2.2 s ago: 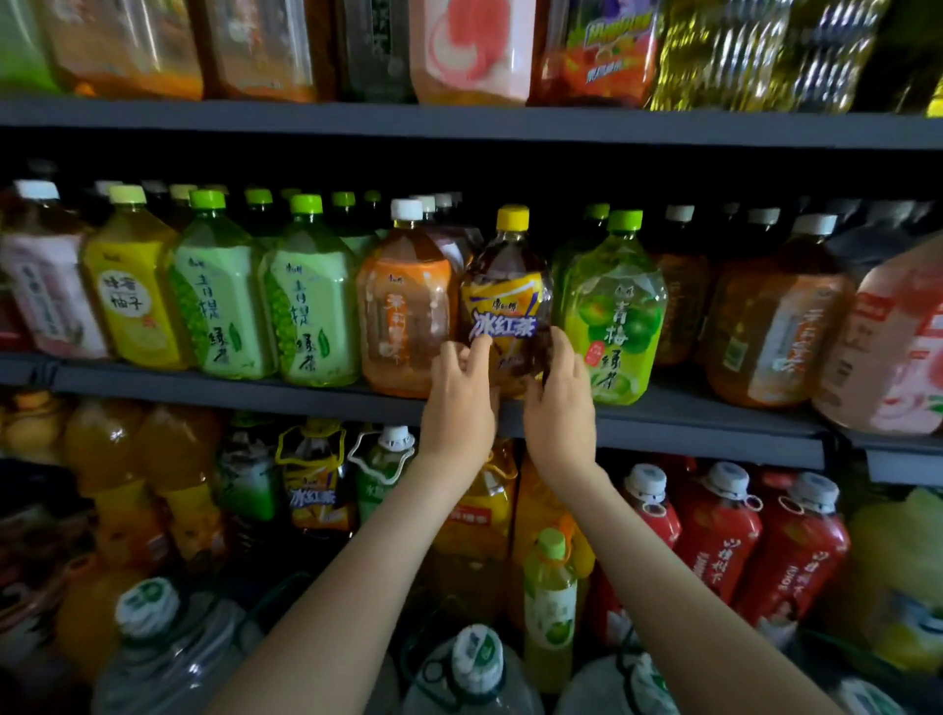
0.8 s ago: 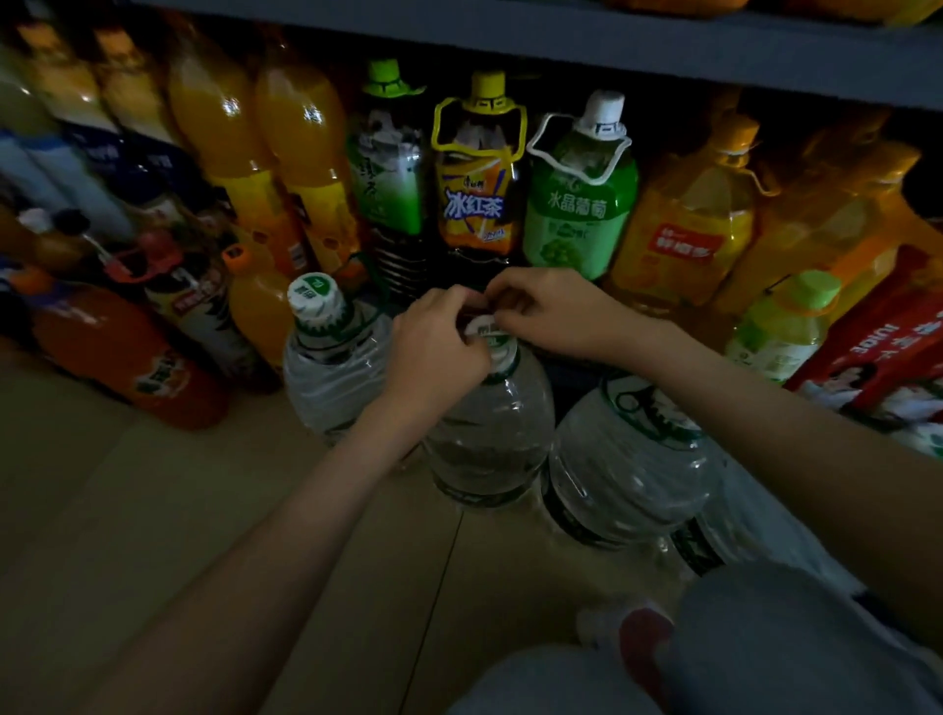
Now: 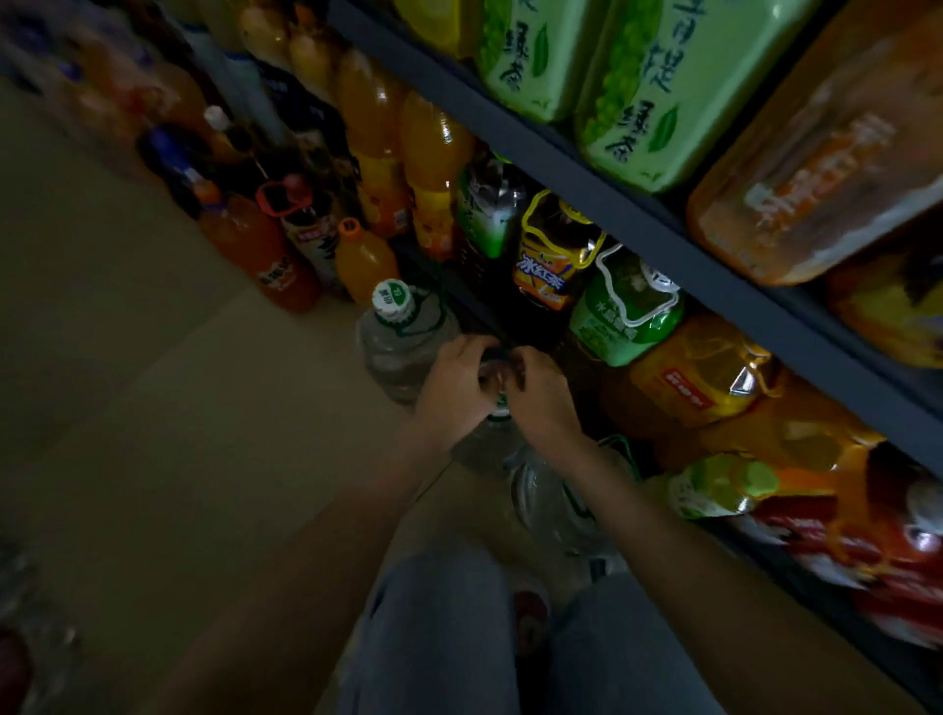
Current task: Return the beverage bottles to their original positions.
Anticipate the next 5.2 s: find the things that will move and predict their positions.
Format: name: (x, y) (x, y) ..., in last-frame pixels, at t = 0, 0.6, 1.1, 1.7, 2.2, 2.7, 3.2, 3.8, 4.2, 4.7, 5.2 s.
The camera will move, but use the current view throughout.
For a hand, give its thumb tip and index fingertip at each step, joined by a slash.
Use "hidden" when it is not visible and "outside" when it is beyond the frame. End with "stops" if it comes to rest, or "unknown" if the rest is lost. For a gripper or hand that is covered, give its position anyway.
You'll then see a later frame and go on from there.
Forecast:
pink yogurt drink bottle with white and purple label: (528, 613) (528, 613) (520, 609) (554, 676) hidden hidden hidden hidden hidden hidden hidden
left hand: (488, 377)/(491, 350) (453, 564)/(444, 528) (478, 660)/(468, 618) outside/(521, 607) unknown
right hand: (507, 370)/(507, 358) (508, 523)/(512, 499) (511, 646)/(536, 599) (540, 706)/(592, 676) unknown

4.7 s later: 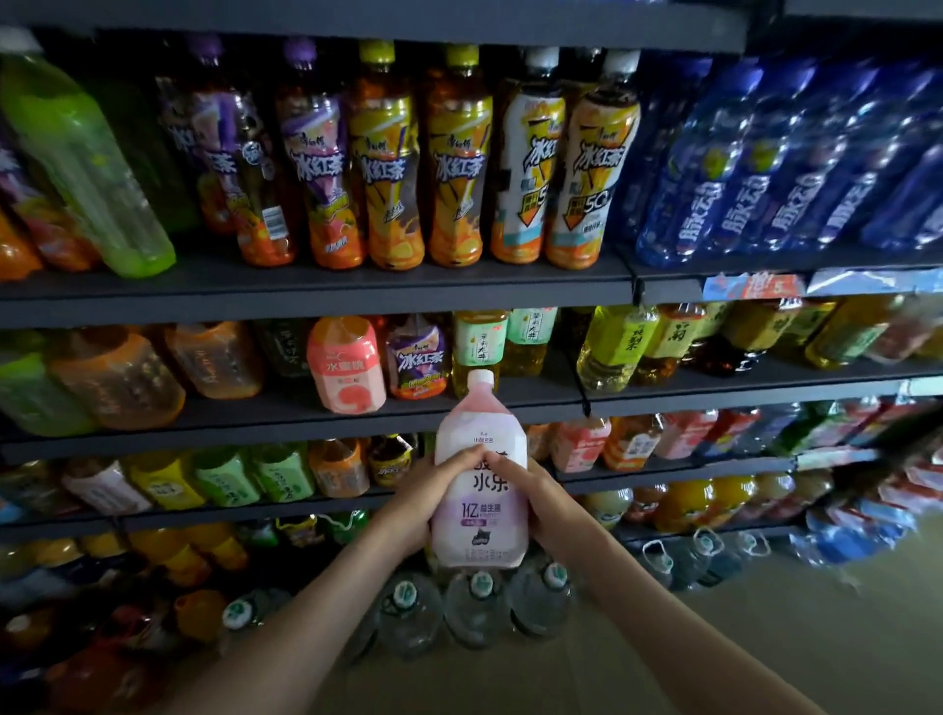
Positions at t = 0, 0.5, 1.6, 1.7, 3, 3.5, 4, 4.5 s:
pink yogurt drink bottle with white and purple label: (480, 479) (581, 445) (285, 520) (277, 534) (695, 482) (578, 484) (512, 460) (494, 447)
left hand: (484, 450)/(485, 457) (582, 419)/(575, 423) (287, 484)/(290, 494) (280, 499)/(283, 502) (723, 486)/(675, 442) (583, 508)/(560, 459) (499, 478)/(488, 447) (488, 465)/(473, 463)
right hand: (482, 456)/(470, 462) (592, 428)/(567, 423) (276, 502)/(280, 494) (260, 515)/(275, 509) (706, 486)/(683, 458) (573, 519)/(580, 475) (505, 486)/(521, 447) (517, 467)/(516, 443)

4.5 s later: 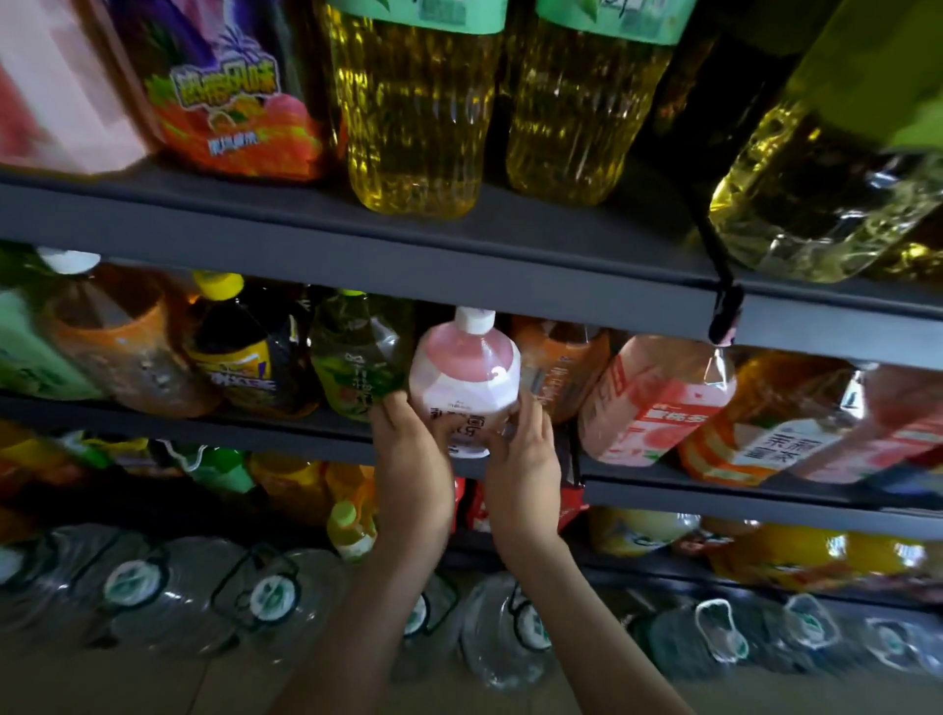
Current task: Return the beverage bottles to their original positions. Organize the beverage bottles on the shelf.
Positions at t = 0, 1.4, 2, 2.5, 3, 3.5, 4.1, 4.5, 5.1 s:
orange jasmine honey tea bottle: (766, 423) (778, 419) outside outside outside (926, 590) outside outside outside
pink peach drink bottle: (656, 398) (662, 392) (667, 403) (667, 403) (667, 403) (673, 395) (783, 424) (784, 382) (784, 394)
left hand: (442, 415)/(412, 405) (765, 433)/(664, 376) (868, 505)/(857, 452) outside/(916, 429) outside/(894, 399) (711, 434)/(635, 411) (814, 473)/(729, 433) (824, 423)/(722, 378) outside
right hand: (502, 434)/(511, 385) (763, 399)/(863, 371) outside outside outside (904, 522)/outside outside outside outside

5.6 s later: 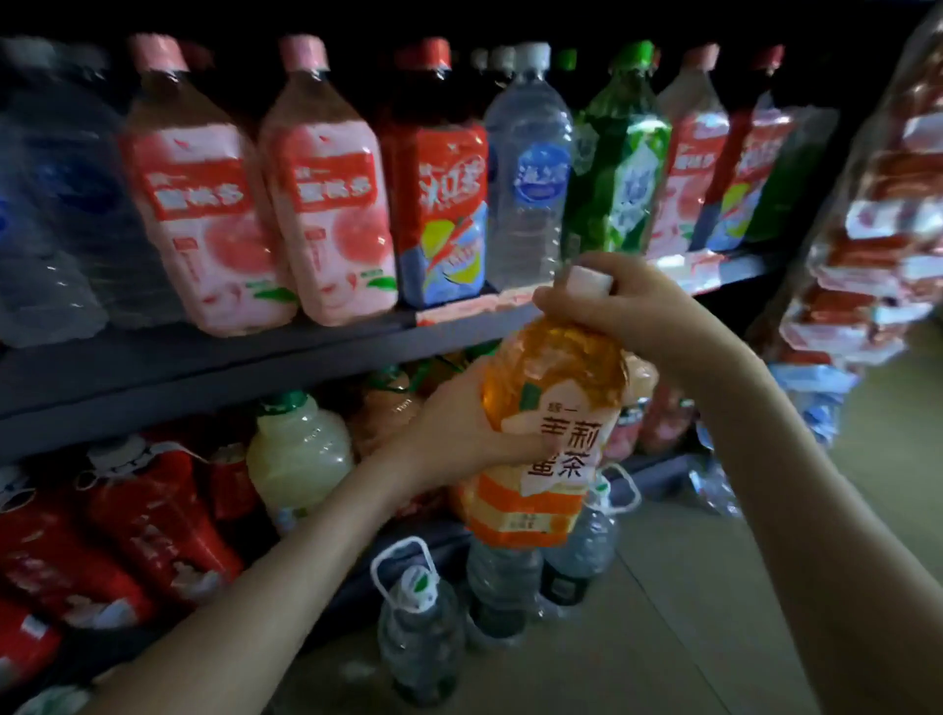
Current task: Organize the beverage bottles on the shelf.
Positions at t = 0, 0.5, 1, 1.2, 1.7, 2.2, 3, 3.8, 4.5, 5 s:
orange jasmine honey tea bottle: (548, 420) (704, 622) (694, 685) stops
clear bottle with blue label: (528, 177) (528, 177) (528, 177) (528, 177) (526, 189) (525, 139) outside outside stops
red iced tea bottle: (436, 192) (436, 192) (436, 192) (436, 192) (436, 192) (436, 192) (436, 192) (436, 192) (456, 172) (574, 164)
left hand: (565, 449)/(549, 379) (703, 611)/(691, 567) (653, 541)/(649, 518) (622, 373)/(619, 358) (458, 151)/(444, 122) (458, 198)/(414, 119) outside (375, 257)/(322, 183) (432, 235)/(392, 162) (589, 241)/(523, 154)
right hand: (528, 294)/(546, 302) (697, 581)/(721, 584) (668, 594)/(698, 578) (620, 374)/(638, 371) (495, 85)/(545, 55) outside outside (426, 227)/(521, 178) (406, 188)/(486, 164) (565, 210)/(615, 116)

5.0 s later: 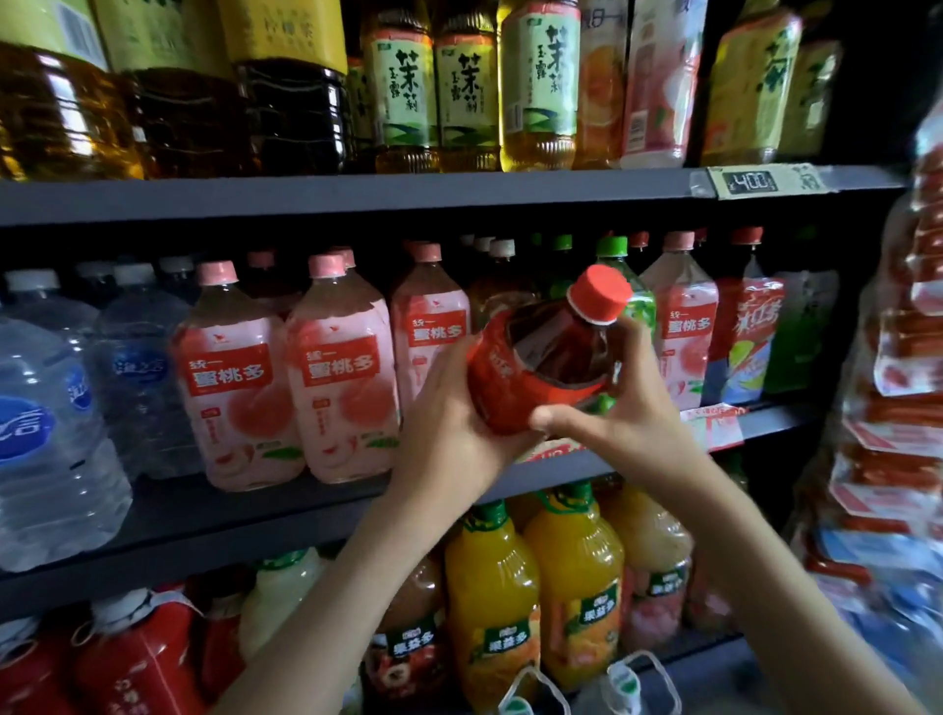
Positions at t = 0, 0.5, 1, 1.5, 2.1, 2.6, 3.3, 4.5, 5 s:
orange jasmine honey tea bottle: outside outside outside outside (692, 535) (530, 355) (523, 351) (530, 346) (530, 346)
red iced tea bottle: (542, 358) (808, 583) outside outside hidden hidden hidden hidden hidden
pink peach drink bottle: (679, 324) (679, 324) (679, 324) (679, 324) (679, 324) (679, 324) (679, 324) (676, 336) (723, 300)
left hand: (563, 424)/(503, 343) (814, 661)/(764, 546) outside outside (721, 551)/(658, 457) (534, 383)/(485, 325) (532, 368)/(481, 343) (610, 380)/(571, 286) (669, 363)/(589, 299)
right hand: (522, 412)/(578, 318) (792, 503)/(830, 514) outside outside (691, 563)/(679, 523) (506, 367)/(531, 347) (547, 336)/(552, 308) (666, 245)/(685, 252) (757, 160)/(754, 176)

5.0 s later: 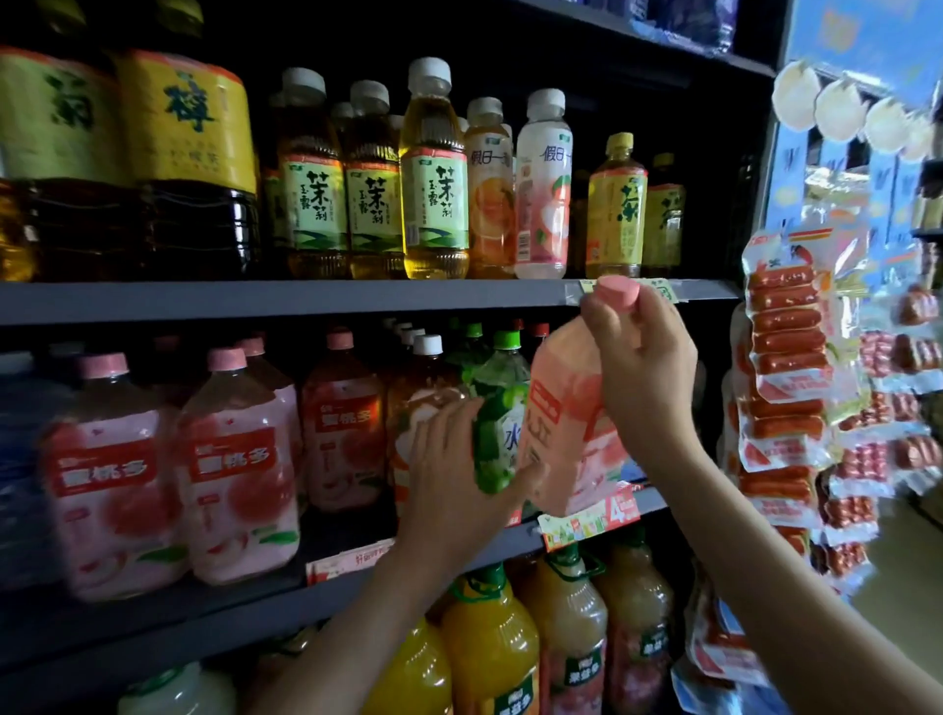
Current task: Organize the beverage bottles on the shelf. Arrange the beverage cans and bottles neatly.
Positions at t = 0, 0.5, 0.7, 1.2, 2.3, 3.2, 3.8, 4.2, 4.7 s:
red iced tea bottle: hidden hidden hidden outside outside (634, 387) (576, 414) stops
pink peach drink bottle: (582, 401) (350, 443) (348, 432) (344, 450) stops
left hand: (539, 458)/(479, 393) (327, 482)/(251, 421) (295, 469)/(207, 392) (427, 544)/(397, 489) outside (576, 412)/(552, 347) (499, 468)/(489, 382) (491, 469)/(495, 399) (220, 485)/(118, 454)
right hand: (592, 292)/(594, 302) (339, 323)/(361, 354) (319, 331)/(348, 346) (412, 471)/(421, 428) outside (570, 420)/(647, 380) (542, 438)/(621, 402) (550, 468)/(609, 430) (291, 499)/(344, 448)

